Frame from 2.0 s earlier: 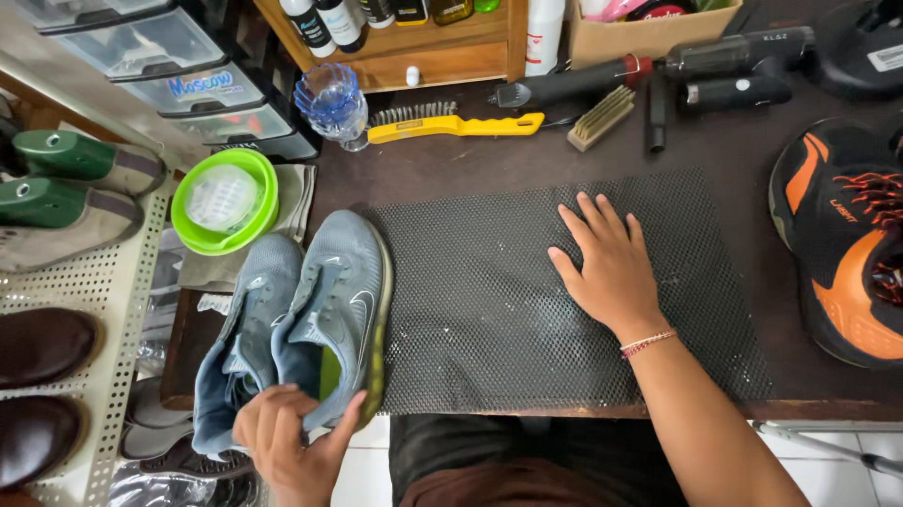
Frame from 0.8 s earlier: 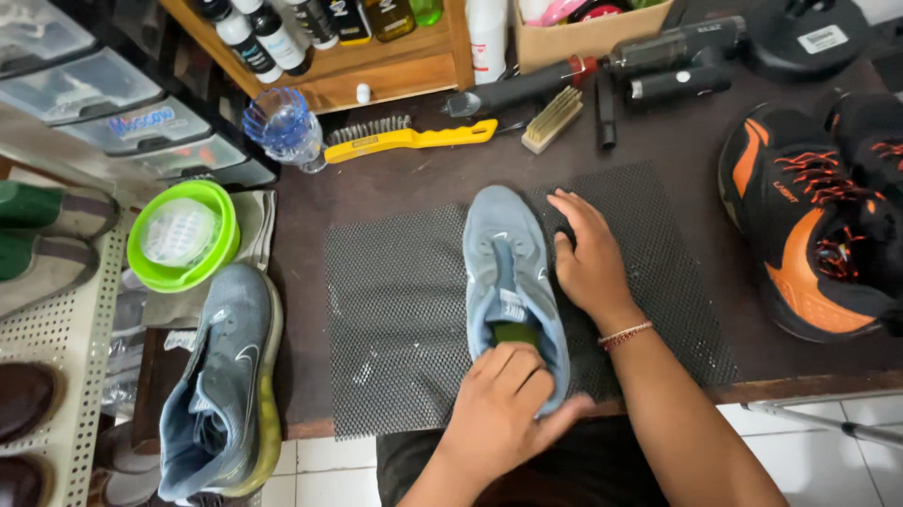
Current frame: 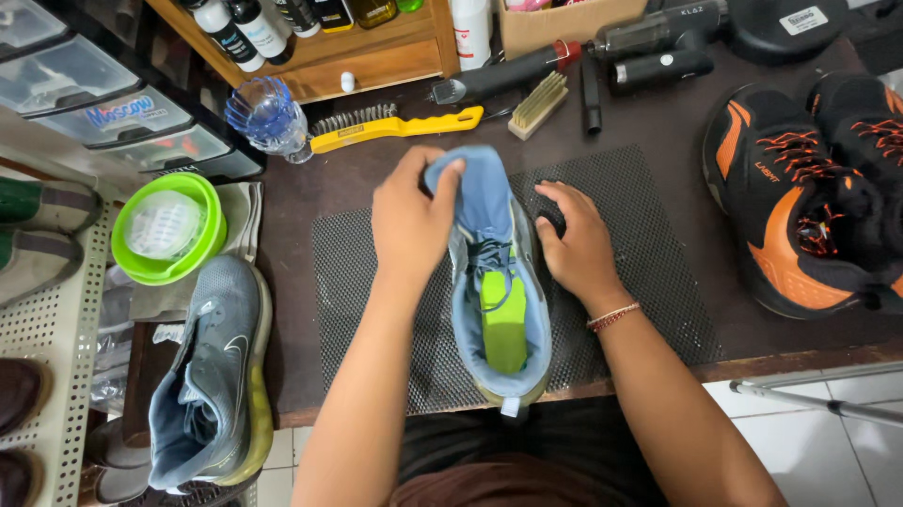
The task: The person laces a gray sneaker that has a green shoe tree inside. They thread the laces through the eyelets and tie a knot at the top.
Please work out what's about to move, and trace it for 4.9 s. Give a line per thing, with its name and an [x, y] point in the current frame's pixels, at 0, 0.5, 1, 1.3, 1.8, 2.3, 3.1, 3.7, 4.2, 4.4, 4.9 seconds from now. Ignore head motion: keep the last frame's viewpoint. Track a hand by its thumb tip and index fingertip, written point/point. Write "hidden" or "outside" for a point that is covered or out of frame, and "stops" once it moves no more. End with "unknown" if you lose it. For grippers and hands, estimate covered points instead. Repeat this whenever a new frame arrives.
gray-blue shoelace: [491, 262] [491, 262] [489, 242] [488, 227] [581, 255] [565, 209] [574, 204] stops
left hand: [458, 165]/[449, 163] [501, 266]/[486, 246] [492, 258]/[483, 247] [473, 226]/[477, 208] [557, 285]/[571, 233] [479, 273]/[449, 222] [430, 267]/[454, 237] [462, 263]/[475, 293] [457, 266]/[481, 289] [458, 282]/[443, 251] [472, 308]/[478, 270]
right hand: [540, 223]/[537, 190] [535, 223]/[535, 190] [534, 224]/[535, 191] [534, 224]/[536, 193] [596, 248]/[539, 192] [539, 225]/[558, 171] [517, 293]/[506, 224] [527, 273]/[514, 234] [542, 254]/[549, 227] [536, 256]/[543, 234] [529, 265]/[538, 240]

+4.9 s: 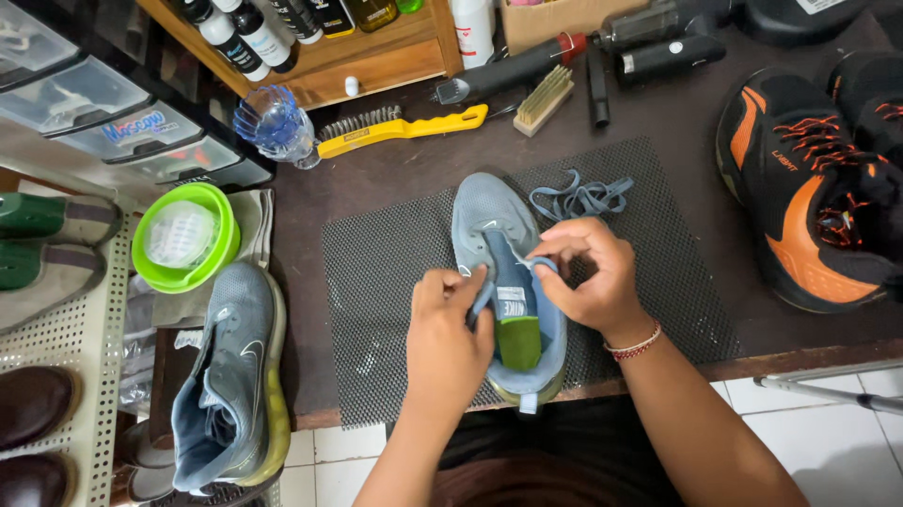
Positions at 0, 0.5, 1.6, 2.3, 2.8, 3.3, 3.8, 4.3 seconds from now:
gray-blue shoelace: [581, 199] [581, 199] [581, 199] [581, 199] [562, 203] [525, 215] [505, 247] [437, 239]
left hand: [479, 310]/[484, 272] [510, 333]/[473, 272] [473, 341]/[465, 275] [469, 319]/[421, 251] [455, 297]/[440, 250] [394, 217]/[421, 243] [508, 257]/[513, 265] [239, 256]/[234, 285]
right hand: [536, 265]/[544, 240] [525, 321]/[526, 277] [534, 294]/[530, 268] [591, 242]/[581, 236] [582, 168]/[578, 173] [607, 209]/[587, 213] [518, 240]/[534, 275] [640, 219]/[643, 257]

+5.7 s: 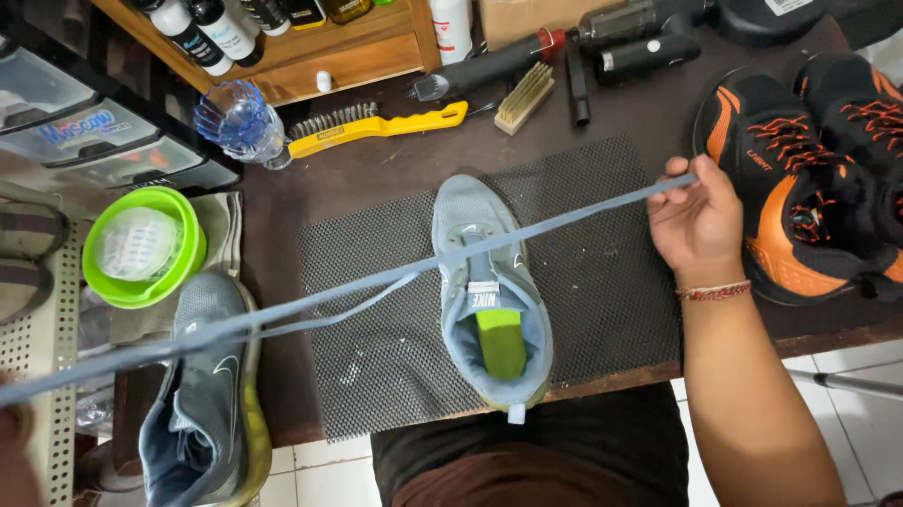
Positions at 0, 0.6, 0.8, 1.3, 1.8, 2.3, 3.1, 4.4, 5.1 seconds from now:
gray-blue shoelace: [409, 270] [492, 237] [500, 251] [517, 249] [509, 226] [459, 187] [438, 187] [488, 178] [475, 176]
left hand: [48, 351]/[72, 343] [467, 228]/[459, 264] [380, 247]/[371, 291] [503, 269]/[496, 263] [379, 290]/[380, 337] [115, 306]/[110, 340] [207, 235]/[218, 231] [424, 233]/[419, 225] [442, 230]/[441, 229]
right hand: [699, 163]/[698, 176] [516, 213]/[537, 234] [626, 130]/[648, 144] [503, 249]/[527, 274] [646, 141]/[665, 167] [836, 60]/[837, 95] [595, 91]/[595, 93] [544, 214]/[552, 191] [494, 227]/[498, 203]

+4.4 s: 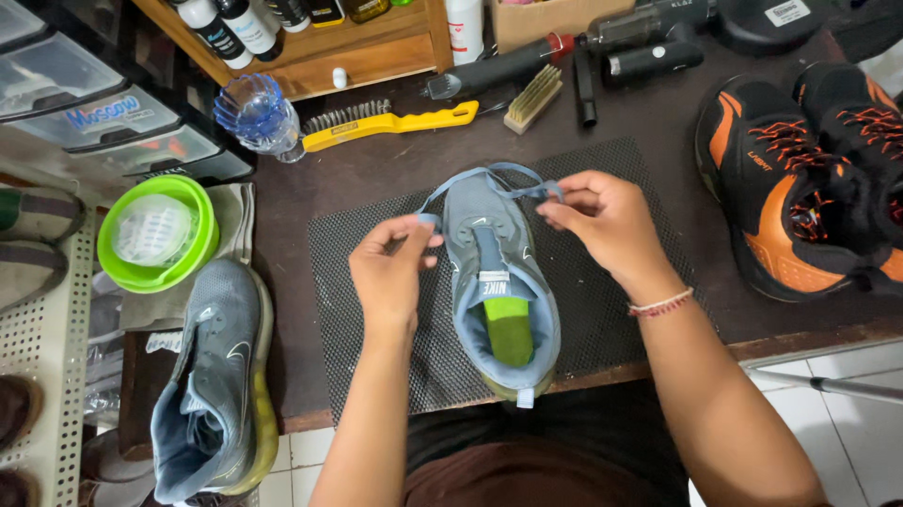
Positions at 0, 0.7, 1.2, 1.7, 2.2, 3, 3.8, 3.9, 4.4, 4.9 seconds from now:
gray-blue shoelace: [494, 175] [481, 173] [467, 175] [511, 176] [511, 178] [487, 170] [497, 173] [494, 173] [496, 173] [501, 178]
left hand: [431, 226]/[426, 220] [448, 224]/[447, 224] [448, 222]/[446, 218] [446, 224]/[444, 222] [450, 232]/[449, 234] [472, 244]/[460, 205] [485, 246]/[483, 233] [482, 255]/[480, 243] [492, 244]/[484, 235] [488, 248]/[489, 231]
right hand: [547, 211]/[555, 189] [498, 223]/[503, 200] [494, 227]/[493, 186] [470, 248]/[469, 236] [472, 243]/[468, 233] [501, 201]/[501, 192] [503, 217]/[498, 224] [501, 221]/[501, 225] [509, 228]/[499, 232] [507, 262]/[504, 230]

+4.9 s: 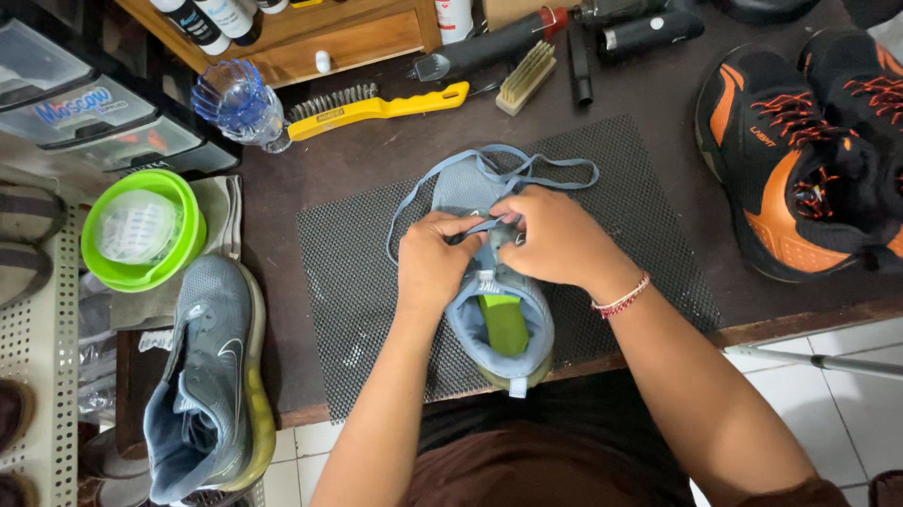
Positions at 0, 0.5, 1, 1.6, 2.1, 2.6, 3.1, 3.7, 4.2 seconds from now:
gray sneaker with green shoe tree: [490, 273] [490, 274] [497, 272] [493, 275] [493, 270] [489, 272] [488, 267] [471, 253] [492, 268]
gray-blue shoelace: [494, 163] [493, 162] [500, 162] [504, 173] [491, 146] [456, 193] [463, 190] [420, 215] [313, 202]
left hand: [482, 236]/[483, 218] [483, 234]/[482, 220] [482, 221]/[487, 217] [513, 227]/[482, 152] [513, 271]/[470, 163] [459, 211]/[476, 234] [442, 231]/[466, 260] [412, 239]/[447, 261] [30, 233]/[91, 235]
right hand: [501, 250]/[498, 217] [505, 239]/[499, 219] [516, 228]/[502, 200] [479, 213]/[487, 232] [511, 86]/[499, 98] [518, 115]/[494, 105] [508, 105]/[501, 117] [500, 134]/[471, 118] [482, 251]/[508, 211]

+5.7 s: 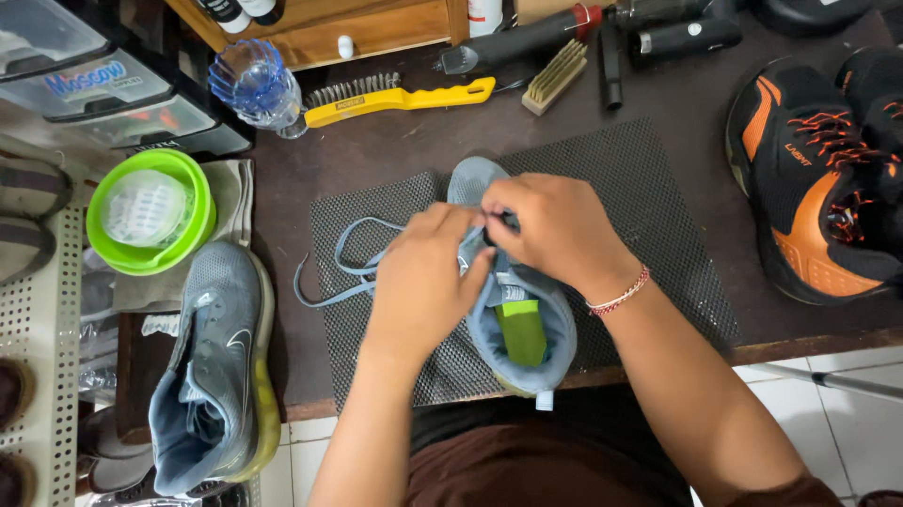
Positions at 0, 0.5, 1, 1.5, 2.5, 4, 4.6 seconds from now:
gray-blue shoelace: [370, 256] [457, 213] [375, 255] [465, 203] [463, 186] [480, 209] [468, 214]
left hand: [486, 257]/[481, 224] [447, 226]/[441, 231] [488, 224]/[478, 175] [438, 219]/[432, 213] [351, 231]/[354, 225] [456, 225]/[453, 230] [471, 216]/[466, 215]
right hand: [489, 220]/[499, 215] [521, 177]/[535, 190] [496, 196]/[505, 198] [540, 172]/[547, 195] [608, 100]/[584, 91] [548, 190]/[537, 115] [490, 245]/[488, 232]

